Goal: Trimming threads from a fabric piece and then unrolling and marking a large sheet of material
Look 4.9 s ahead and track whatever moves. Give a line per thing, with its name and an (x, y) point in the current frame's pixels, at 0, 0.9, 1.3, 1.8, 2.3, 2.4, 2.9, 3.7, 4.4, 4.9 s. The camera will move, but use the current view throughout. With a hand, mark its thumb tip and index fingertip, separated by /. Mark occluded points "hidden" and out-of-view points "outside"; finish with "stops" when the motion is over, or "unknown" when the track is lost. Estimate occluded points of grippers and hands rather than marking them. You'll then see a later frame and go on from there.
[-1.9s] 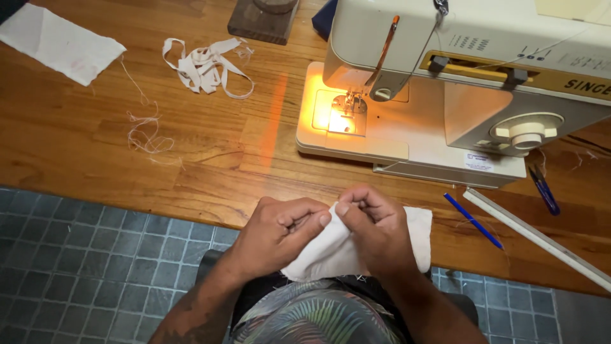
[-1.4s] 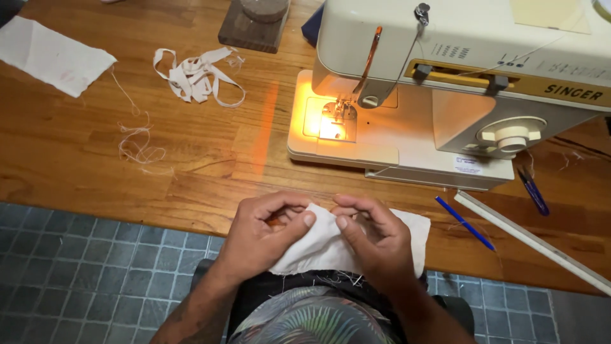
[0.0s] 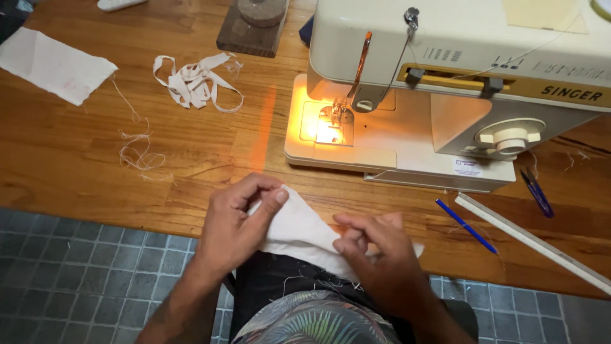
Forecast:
white rectangular fabric piece: (304, 234) (235, 194) (247, 183) (242, 178) (245, 173) (247, 168) (232, 136) (240, 137) stops
bunch of white fabric strips: (193, 81) (193, 81) (193, 81) (193, 81) (117, 46) (122, 49) stops
large navy sheet with pale grey backing: (306, 31) (306, 31) (306, 31) (306, 31) (306, 31) (306, 31) (306, 31) outside outside outside
left hand: (284, 194)/(286, 193) (244, 103)/(245, 105) (245, 86)/(246, 69) (263, 153)/(252, 96) (194, 74)/(172, 54) (214, 85)/(198, 59) (197, 77)/(182, 57) (358, 30)/(343, 25) outside (43, 89)/(28, 80)
right hand: (337, 243)/(335, 222) (335, 230)/(333, 212) (323, 230)/(320, 215) (262, 273)/(249, 234) (265, 267)/(257, 232) (266, 265)/(258, 226) (231, 256)/(231, 191) unknown

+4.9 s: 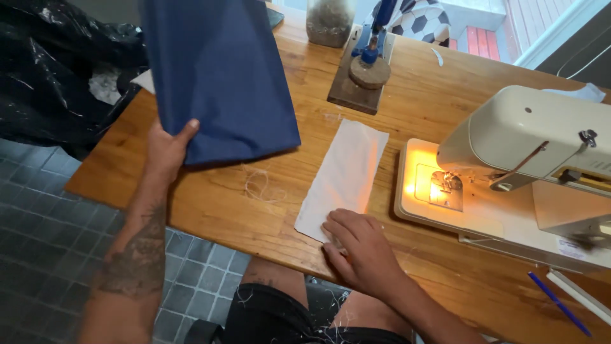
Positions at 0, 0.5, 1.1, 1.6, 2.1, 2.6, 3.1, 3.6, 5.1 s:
white rectangular fabric piece: (344, 180) (344, 180) (344, 180) (344, 180) (344, 180) (344, 180) (347, 182) (382, 212) (379, 230)
large navy sheet with pale grey backing: (224, 72) (216, 75) (214, 191) (200, 202) (171, 205) (186, 197) (189, 143) (211, 119) (209, 119)
left hand: (195, 120)/(181, 110) (176, 136)/(164, 122) (153, 224)/(173, 221) (241, 266)/(217, 212) (79, 242)/(90, 203) (184, 176)/(117, 134) (171, 116)/(175, 93) (212, 99)/(216, 47) (299, 166)/(306, 142)
right hand: (326, 244)/(325, 226) (318, 165)/(322, 144) (268, 253)/(284, 209) (214, 234)/(205, 197) (272, 206)/(257, 189) (236, 261)/(225, 225) (277, 263)/(290, 215) (375, 274)/(363, 256) (353, 163)/(364, 149)

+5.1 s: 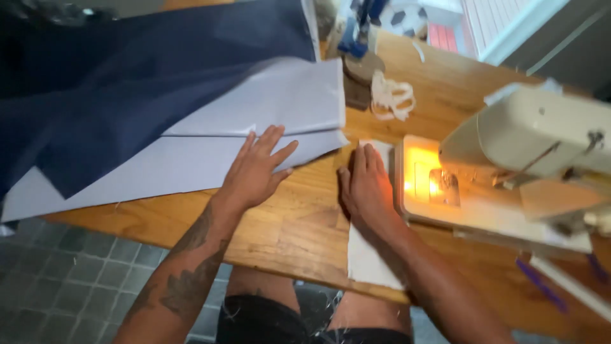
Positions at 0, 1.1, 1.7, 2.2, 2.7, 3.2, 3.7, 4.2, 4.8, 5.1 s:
white rectangular fabric piece: (370, 225) (369, 216) (283, 215) (276, 218) (258, 205) (267, 222) (278, 220) stops
large navy sheet with pale grey backing: (186, 115) (171, 143) (165, 145) (193, 125) (192, 132) (186, 143) stops
left hand: (290, 165)/(297, 138) (281, 260)/(291, 221) (233, 148)/(214, 104) (210, 6)/(217, 2) (261, 68)/(253, 32) (214, 207)/(217, 177) (215, 216)/(215, 190) (212, 254)/(208, 198) (204, 253)/(204, 207) (198, 255)/(200, 205)
right hand: (347, 159)/(358, 144) (381, 160)/(372, 151) (278, 268)/(276, 224) (279, 281)/(270, 234) (278, 255)/(269, 206) (321, 224)/(325, 179) (347, 221)/(343, 195) (352, 234)/(347, 197) (355, 240)/(351, 203) (436, 249)/(436, 248)

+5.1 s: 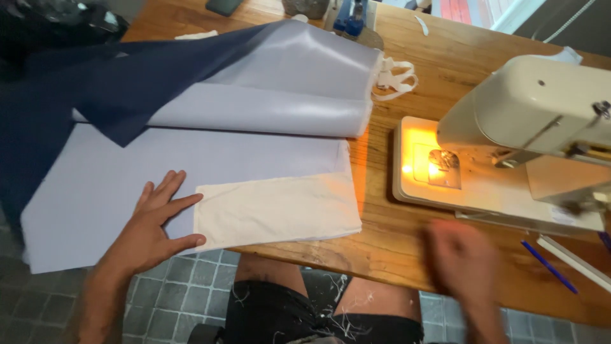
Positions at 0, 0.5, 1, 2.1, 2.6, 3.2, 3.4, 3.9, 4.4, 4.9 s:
blue pen: (550, 267) (553, 269) (539, 262) (373, 186) (382, 188) (260, 171) (238, 175) (229, 163) (229, 210) (219, 224)
left hand: (203, 241)/(203, 194) (207, 241)/(208, 193) (207, 241)/(209, 193) (211, 240)/(205, 193) (205, 238)/(203, 192) (210, 239)/(204, 188) (208, 238)/(206, 185) (207, 239)/(204, 189) (162, 243)/(156, 266) (192, 246)/(209, 255)
right hand: (440, 233)/(441, 232) (567, 295)/(549, 280) (531, 283)/(537, 285) (358, 171)/(358, 174) (364, 173)/(365, 177) (236, 173)/(237, 176) (214, 181)/(215, 186) (204, 168)/(205, 174) (207, 222)/(208, 227) (195, 234)/(201, 239)

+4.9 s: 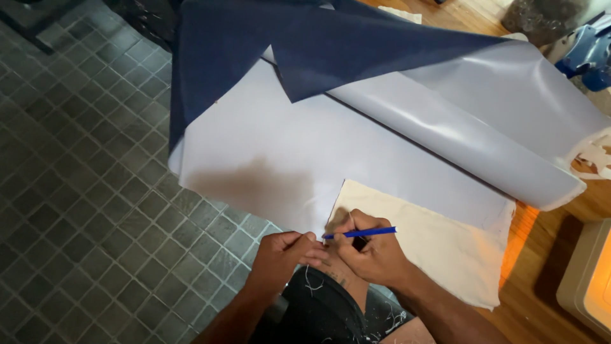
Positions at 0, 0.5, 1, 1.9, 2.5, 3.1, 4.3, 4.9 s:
blue pen: (360, 233) (357, 235) (375, 227) (506, 277) (484, 265) (379, 194) (386, 195) (384, 175)
left hand: (314, 235)/(323, 250) (313, 234)/(325, 245) (313, 234)/(324, 248) (336, 215)/(350, 192) (332, 216)/(347, 187) (333, 212)/(348, 186) (332, 215)/(348, 190) (334, 216)/(346, 191)
right hand: (334, 233)/(338, 240) (331, 237)/(333, 243) (347, 229)/(350, 236) (481, 265)/(506, 245) (468, 242)/(465, 230) (368, 184)/(366, 184) (375, 185)/(372, 187) (369, 167)/(370, 175)

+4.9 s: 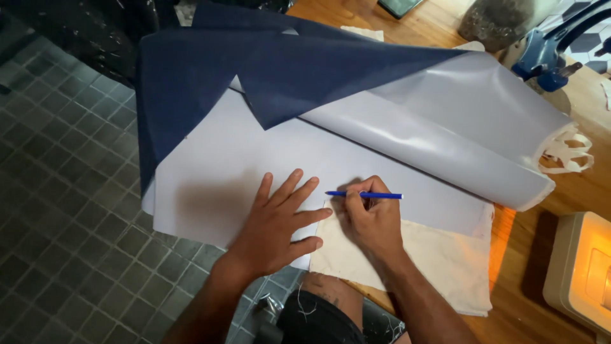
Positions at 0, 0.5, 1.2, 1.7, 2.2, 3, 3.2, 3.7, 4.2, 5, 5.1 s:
white rectangular fabric piece: (406, 256) (406, 256) (417, 258) (492, 256) (375, 174) (366, 183) (373, 169) (413, 178) (403, 190) stops
large navy sheet with pale grey backing: (317, 134) (317, 134) (317, 134) (317, 134) (317, 134) (317, 134) (317, 134) (317, 134) (317, 134) (305, 152) (307, 151)
blue pen: (364, 195) (400, 210) (533, 325) (553, 335) outside outside outside outside (538, 340) (479, 290) (482, 291)
long white straightedge: outside outside outside outside outside outside outside outside (536, 314) (514, 268) (514, 268)
left hand: (319, 242)/(328, 215) (319, 242)/(330, 215) (357, 233)/(361, 197) (441, 199)/(433, 190) (336, 144)/(337, 137) (400, 240)/(390, 202) (405, 201)/(401, 177) (405, 175)/(421, 164) (306, 289)/(305, 234) (211, 253)/(248, 234) (189, 252)/(228, 221)
right hand: (349, 188)/(351, 196) (384, 203)/(384, 203) (540, 342)/(543, 321) outside/(562, 334) outside outside outside outside (529, 324)/(532, 320) (473, 328)/(461, 287) (473, 322)/(464, 291)

